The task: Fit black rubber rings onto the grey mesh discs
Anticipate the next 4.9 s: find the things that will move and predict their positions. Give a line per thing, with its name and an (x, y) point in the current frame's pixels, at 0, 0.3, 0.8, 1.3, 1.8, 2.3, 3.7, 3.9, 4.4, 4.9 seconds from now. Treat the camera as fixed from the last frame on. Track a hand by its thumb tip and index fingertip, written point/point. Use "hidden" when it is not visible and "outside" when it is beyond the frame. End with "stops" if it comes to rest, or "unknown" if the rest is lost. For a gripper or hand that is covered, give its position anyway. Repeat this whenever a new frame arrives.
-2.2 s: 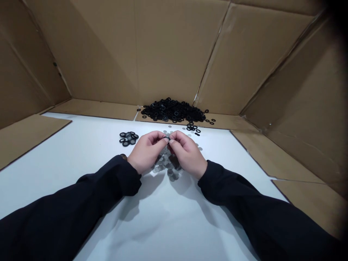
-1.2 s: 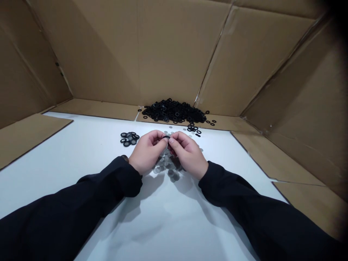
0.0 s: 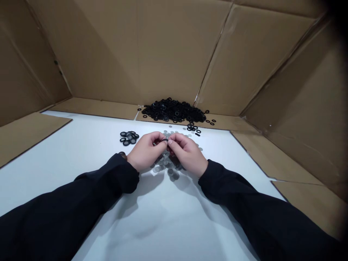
black rubber ring with mesh disc: (166, 141) (161, 134) (166, 139) (167, 138) (166, 140) (167, 140) (169, 144) (167, 144) (151, 129) hidden
left hand: (170, 143)/(166, 147) (164, 133)/(162, 139) (169, 141)/(165, 144) (171, 140)/(168, 144) (170, 140)/(166, 143) (171, 140)/(167, 144) (172, 144)/(172, 149) (170, 143)/(173, 146) (155, 130)/(153, 133) (130, 126)/(128, 133)
right hand: (169, 141)/(169, 146) (171, 139)/(173, 147) (170, 140)/(170, 144) (171, 139)/(173, 144) (170, 142)/(169, 143) (171, 142)/(172, 144) (169, 149)/(167, 139) (169, 148)/(165, 139) (189, 129)/(185, 123) (194, 130)/(193, 126)

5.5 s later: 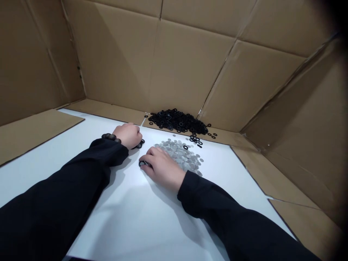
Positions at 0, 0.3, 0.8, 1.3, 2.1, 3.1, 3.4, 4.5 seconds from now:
black rubber ring with mesh disc: (142, 164) (148, 153) (147, 138) hidden hidden hidden hidden hidden
black rubber ring: hidden hidden hidden hidden hidden (171, 121) (169, 133) (176, 142)
left hand: (141, 134)/(138, 139) (135, 133)/(133, 138) (132, 132)/(132, 131) (150, 146)/(150, 135) (151, 135)/(152, 133) (151, 134)/(150, 133) (171, 137)/(169, 137) (181, 143)/(175, 147)
right hand: (143, 167)/(141, 163) (149, 154)/(148, 152) (149, 140)/(146, 137) (175, 132)/(173, 127) (190, 132)/(187, 129) (169, 121)/(167, 123) (171, 133)/(171, 137) (191, 141)/(189, 142)

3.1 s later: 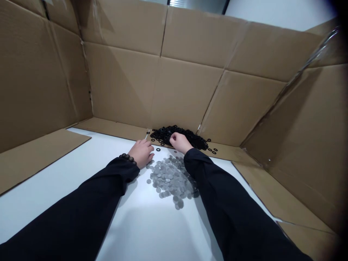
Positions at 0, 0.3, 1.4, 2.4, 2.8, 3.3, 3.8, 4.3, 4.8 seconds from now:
black rubber ring: (173, 140) (172, 153) (179, 162) (176, 162) (178, 164) (179, 165) (180, 166) (180, 165) (180, 163)
grey mesh disc: hidden hidden hidden (184, 170) (180, 164) (180, 165) (180, 166) (180, 165) (180, 162)
left hand: (155, 153)/(154, 152) (174, 157)/(172, 157) (184, 163)/(178, 166) (178, 162)/(174, 165) (180, 165)/(177, 167) (183, 168)/(178, 169) (181, 167)/(178, 170) (180, 166)/(178, 171) (180, 163)/(179, 167)
right hand: (171, 140)/(169, 141) (174, 153)/(174, 156) (192, 160)/(191, 161) (186, 171)/(185, 171) (183, 166)/(183, 167) stops

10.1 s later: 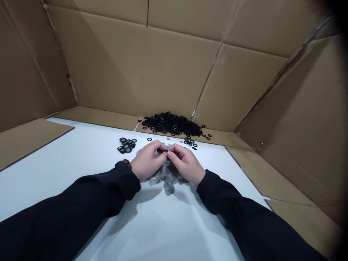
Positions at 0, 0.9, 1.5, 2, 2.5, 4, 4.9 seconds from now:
left hand: (166, 154)/(165, 155) (167, 151)/(166, 154) (168, 152)/(167, 155) (169, 151)/(167, 156) (170, 152)/(167, 155) (169, 147)/(164, 150) (170, 149)/(168, 153)

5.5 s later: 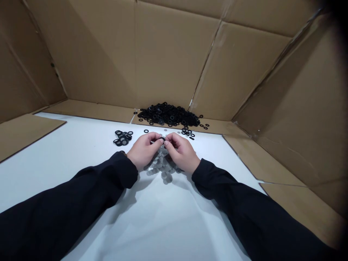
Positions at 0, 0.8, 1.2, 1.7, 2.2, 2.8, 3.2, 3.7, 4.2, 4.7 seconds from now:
right hand: (166, 143)/(167, 145) (167, 142)/(167, 143) (166, 145)/(167, 148) (167, 144)/(167, 145) (165, 147)/(164, 141) (165, 147)/(163, 140) (166, 149)/(160, 135) (165, 149)/(161, 138) (166, 150)/(158, 140) (167, 150)/(159, 141)

